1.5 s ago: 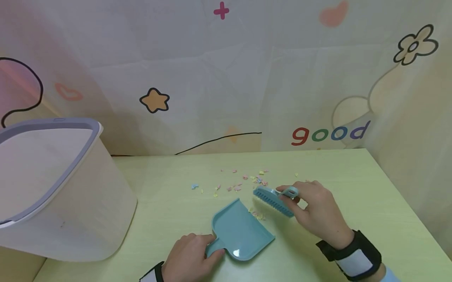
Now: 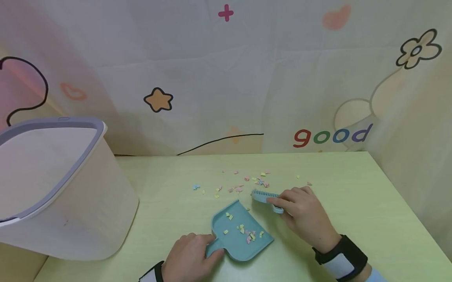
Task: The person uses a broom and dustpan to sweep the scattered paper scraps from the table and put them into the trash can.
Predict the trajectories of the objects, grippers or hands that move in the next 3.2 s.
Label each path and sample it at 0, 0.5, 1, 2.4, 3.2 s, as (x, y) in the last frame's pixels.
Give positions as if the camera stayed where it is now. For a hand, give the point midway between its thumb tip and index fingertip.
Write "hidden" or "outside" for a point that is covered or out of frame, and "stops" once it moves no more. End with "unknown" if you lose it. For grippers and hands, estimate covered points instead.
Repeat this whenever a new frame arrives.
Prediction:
light blue dustpan: (240, 233) (235, 230) (234, 229) (236, 231) (229, 213)
light blue hand brush: (266, 198) (264, 199) (253, 218) (269, 223) (284, 208)
colorful paper scraps: (246, 232) (240, 229) (240, 228) (240, 232) (234, 214)
left hand: (222, 245) (215, 242) (216, 241) (220, 243) (211, 228)
right hand: (274, 200) (273, 201) (262, 214) (275, 201) (288, 192)

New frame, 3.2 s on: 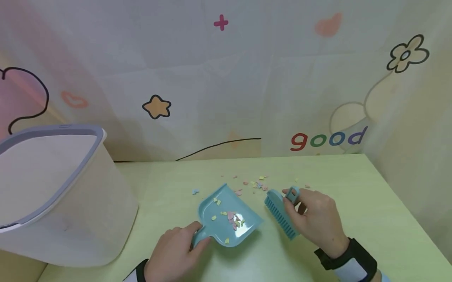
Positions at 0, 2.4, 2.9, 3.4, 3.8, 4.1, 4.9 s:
light blue dustpan: (227, 218) hidden hidden (84, 141) (221, 220) (230, 229) (239, 232)
light blue hand brush: (282, 211) (316, 219) (316, 219) (315, 220) (315, 219) (315, 219) (314, 174)
colorful paper scraps: (232, 219) (247, 187) stops
right hand: (286, 195) (316, 201) (315, 200) (314, 202) (314, 203) (314, 203) (319, 170)

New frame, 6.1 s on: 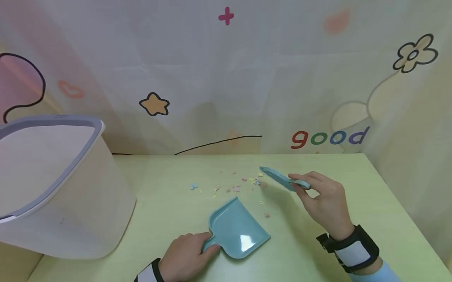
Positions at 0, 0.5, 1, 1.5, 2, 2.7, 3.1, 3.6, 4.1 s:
light blue hand brush: (279, 178) (275, 185) (277, 182) (271, 195) (270, 181) (283, 186) (283, 191) (261, 207) (271, 195)
colorful paper scraps: (245, 185) (244, 183) (248, 189) (239, 186) (248, 195) (249, 196) (249, 196) (255, 210) (231, 228)
right hand: (289, 180) (286, 190) (291, 186) (286, 197) (280, 190) (293, 183) (282, 187) (260, 204) (279, 184)

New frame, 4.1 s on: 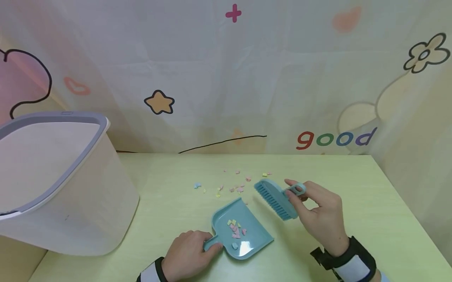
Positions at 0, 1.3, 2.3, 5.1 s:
light blue dustpan: (241, 230) (237, 227) (193, 181) (112, 148)
light blue hand brush: (277, 198) (267, 208) (290, 192) (331, 210)
colorful paper scraps: (236, 230) (233, 228) (196, 197) (238, 188)
left hand: (217, 241) (215, 239) (180, 209) (108, 194)
right hand: (285, 187) (279, 195) (296, 183) (332, 190)

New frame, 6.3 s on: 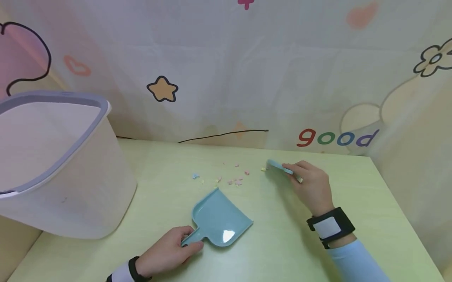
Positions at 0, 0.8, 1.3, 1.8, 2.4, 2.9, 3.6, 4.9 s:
light blue dustpan: (220, 219) (224, 219) (224, 219) (225, 219) (229, 222) (234, 222) stops
light blue hand brush: (280, 168) (250, 167) (248, 174) (266, 184) (266, 184) (251, 207) (258, 188) (250, 204)
colorful paper scraps: (236, 179) (234, 185) (238, 187) (248, 202) (251, 202) (239, 215) (232, 218) (231, 222)
left hand: (204, 239) (206, 235) (206, 236) (206, 235) (206, 235) (211, 236) stops
right hand: (284, 168) (264, 170) (264, 178) (287, 181) (267, 183) (257, 191) (263, 185) (255, 200)

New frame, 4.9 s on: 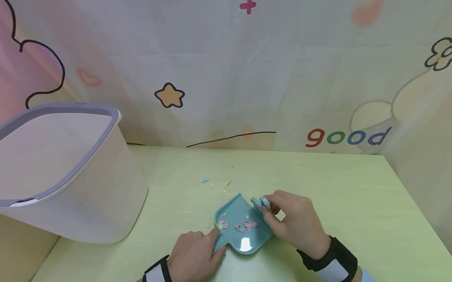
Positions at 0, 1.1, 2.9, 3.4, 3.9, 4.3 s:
light blue dustpan: (243, 226) (192, 173) hidden hidden (143, 160) (201, 208)
light blue hand brush: (260, 207) (324, 202) (329, 207) (329, 208) (328, 209) (315, 203)
colorful paper scraps: (241, 226) (186, 178) (225, 184) stops
left hand: (223, 240) (179, 196) unknown
right hand: (265, 202) (330, 178) (333, 184) (333, 185) (333, 186) (316, 179)

